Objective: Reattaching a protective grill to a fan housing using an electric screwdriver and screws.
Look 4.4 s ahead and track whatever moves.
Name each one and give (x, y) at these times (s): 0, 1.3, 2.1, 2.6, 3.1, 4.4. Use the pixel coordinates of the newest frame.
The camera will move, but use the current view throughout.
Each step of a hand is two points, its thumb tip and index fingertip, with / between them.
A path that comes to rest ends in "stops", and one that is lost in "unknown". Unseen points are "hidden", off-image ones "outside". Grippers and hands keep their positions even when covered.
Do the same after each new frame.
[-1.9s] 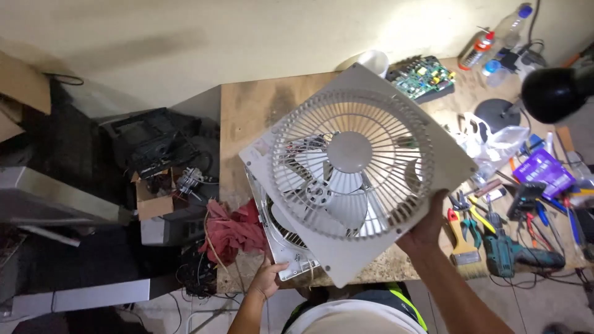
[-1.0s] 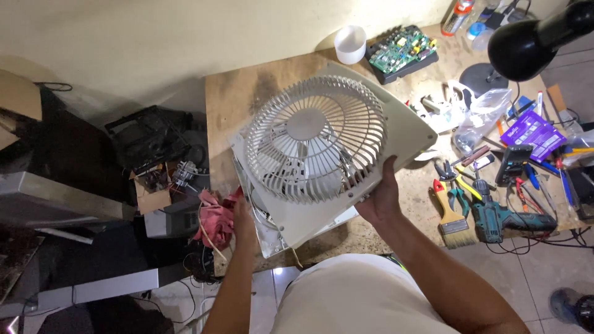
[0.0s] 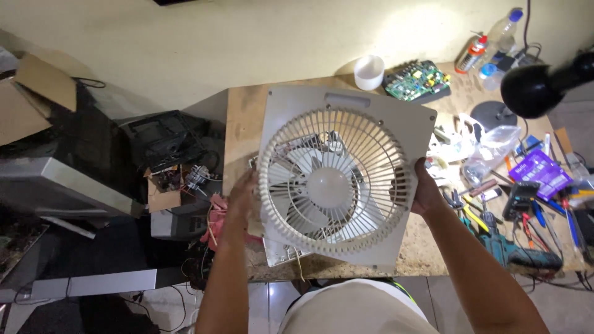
cream plastic fan grill cover: (336, 180) (305, 185) stops
left hand: (254, 177)/(249, 169) (253, 205)/(254, 206) (253, 207)/(252, 209) (253, 206)/(249, 205) (254, 200)/(253, 197) (260, 201)/(258, 202)
right hand: (422, 156)/(396, 175) (347, 152)/(346, 151) (341, 150)/(341, 149) (345, 151)/(344, 153) (346, 151)/(345, 154) (348, 159)/(349, 166)

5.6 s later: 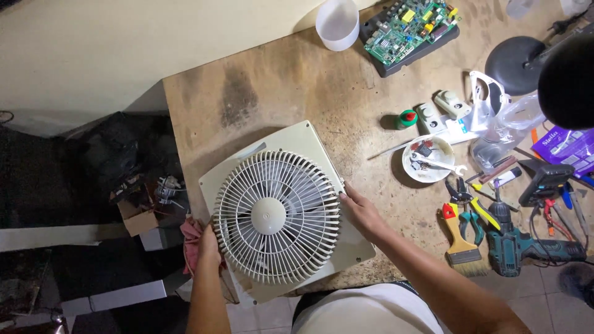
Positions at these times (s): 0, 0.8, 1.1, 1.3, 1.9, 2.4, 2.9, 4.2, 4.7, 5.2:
cream plastic fan grill cover: (276, 215) (277, 211) (282, 211) (285, 212) (278, 209) (282, 206) (285, 202) (242, 238) (241, 246) (279, 216)
left hand: (215, 211)/(220, 220) (220, 211)/(227, 219) (220, 206)/(228, 224) (223, 208)/(232, 219) (236, 253)/(242, 257) (236, 254)/(235, 248) (238, 250)/(236, 243) (209, 268)/(223, 267) (197, 281)/(204, 270) (224, 258)/(221, 251)
right hand: (337, 194)/(341, 183) (339, 188)/(344, 179) (336, 184)/(343, 186) (337, 187)/(347, 188) (324, 212)/(330, 197) (353, 209)/(353, 197) (362, 206)/(359, 193) (318, 263)/(321, 232) (320, 264)/(318, 232) (352, 227)/(352, 212)

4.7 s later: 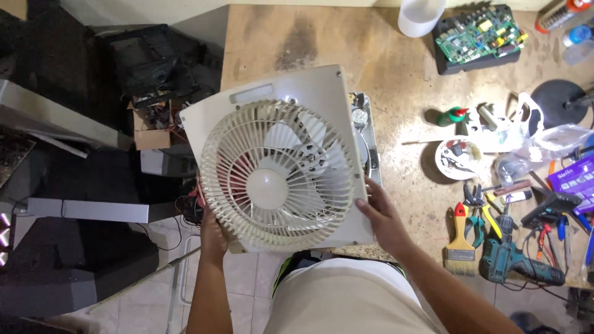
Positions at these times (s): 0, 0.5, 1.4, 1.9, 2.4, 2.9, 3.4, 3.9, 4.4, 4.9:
cream plastic fan grill cover: (274, 173) (314, 160) (368, 143) (320, 161) stops
left hand: (214, 196)/(220, 191) (242, 187)/(237, 182) (254, 175)/(249, 163) (251, 168)/(247, 163) (248, 167)/(248, 162) (246, 169)/(247, 163) (248, 171)/(250, 169) (250, 168)/(252, 165) (251, 169)/(249, 168) (256, 158)/(262, 166)
right hand: (355, 203)/(357, 178) (388, 184)/(387, 174) (451, 192)/(453, 169) (379, 155)/(378, 150) (373, 148)/(373, 147) (374, 152)/(374, 151) (375, 154)/(374, 153) (376, 153)/(376, 152) (372, 151)/(374, 150) (382, 142)/(369, 162)

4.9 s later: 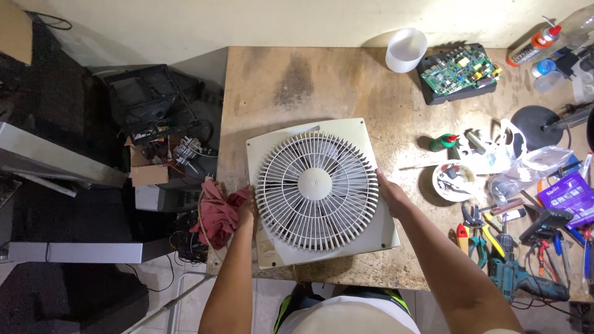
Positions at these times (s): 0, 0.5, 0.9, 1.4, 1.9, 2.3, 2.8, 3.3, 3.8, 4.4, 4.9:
cream plastic fan grill cover: (316, 189) (314, 191) (314, 186) (317, 185) (316, 184) (328, 191) (324, 195) (324, 194) (322, 193) (326, 194) (327, 195)
fan housing with gray blades and cord: (316, 194) (317, 196) (319, 192) (323, 191) (319, 189) (322, 199) (314, 202) (315, 202) (322, 200) (336, 203) (333, 201)
left hand: (255, 188)/(261, 195) (247, 206)/(260, 205) (238, 192)/(229, 187) unknown
right hand: (379, 168)/(368, 187) (386, 178)/(381, 184) (400, 208)/(400, 203) (404, 208)/(401, 204) (398, 220)/(393, 219) (411, 205)/(414, 208) (389, 215)/(388, 215) (388, 243)/(379, 237) (374, 266)/(372, 259) (374, 263)/(368, 264) (392, 233)/(387, 224)

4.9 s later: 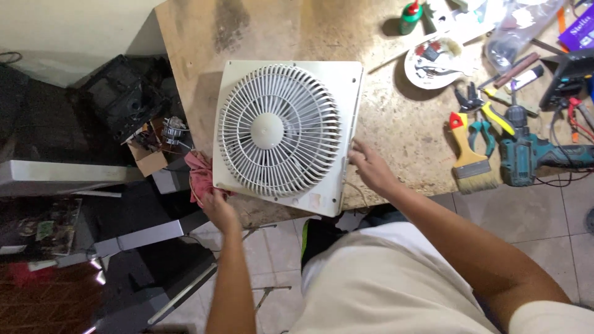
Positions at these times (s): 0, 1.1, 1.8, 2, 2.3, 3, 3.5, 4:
fan housing with gray blades and cord: (283, 136) (291, 161) (287, 168) stops
left hand: (221, 188)/(210, 193) (222, 181)/(233, 167) (226, 179)/(234, 172) (222, 177)/(235, 169) (223, 175)/(234, 165) (238, 180)/(230, 163) (229, 175)/(230, 159) (225, 179)/(227, 166)
right hand: (344, 151)/(347, 141) (348, 96)/(349, 98) (337, 102)/(344, 98) (341, 110)/(346, 110) (345, 112)/(348, 114) (350, 113)/(352, 106) (349, 107)/(351, 105) (348, 99)/(347, 84)

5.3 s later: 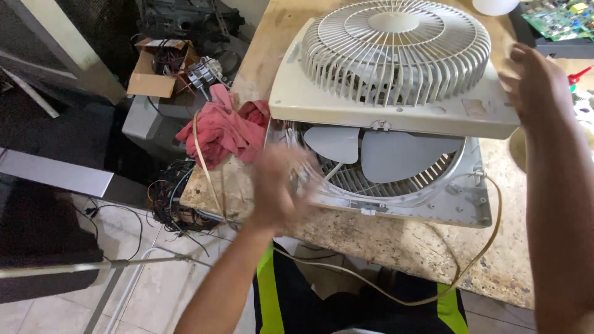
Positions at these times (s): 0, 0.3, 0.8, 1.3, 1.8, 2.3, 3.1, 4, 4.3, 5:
cream plastic fan grill cover: (394, 60) (394, 60) (394, 60) (394, 60) (394, 60) (394, 60) (394, 60) (394, 60) (399, 54) (386, 87)
left hand: (317, 171)/(308, 167) (343, 209)/(346, 198) (339, 214)/(336, 202) (335, 216)/(332, 208) (332, 213)/(332, 205) (336, 210)/(330, 201) (302, 181)/(302, 178) (286, 156)/(286, 138) (308, 41)/(306, 60) (263, 95)/(261, 90)
right hand: (511, 70)/(509, 46) (417, 214)/(412, 208) (394, 217)/(392, 208) (397, 218)/(391, 211) (393, 233)/(386, 216) (396, 227)/(389, 210) (393, 223)/(393, 205) (555, 66)/(555, 66) (489, 55)/(484, 71) (499, 129)/(500, 101)

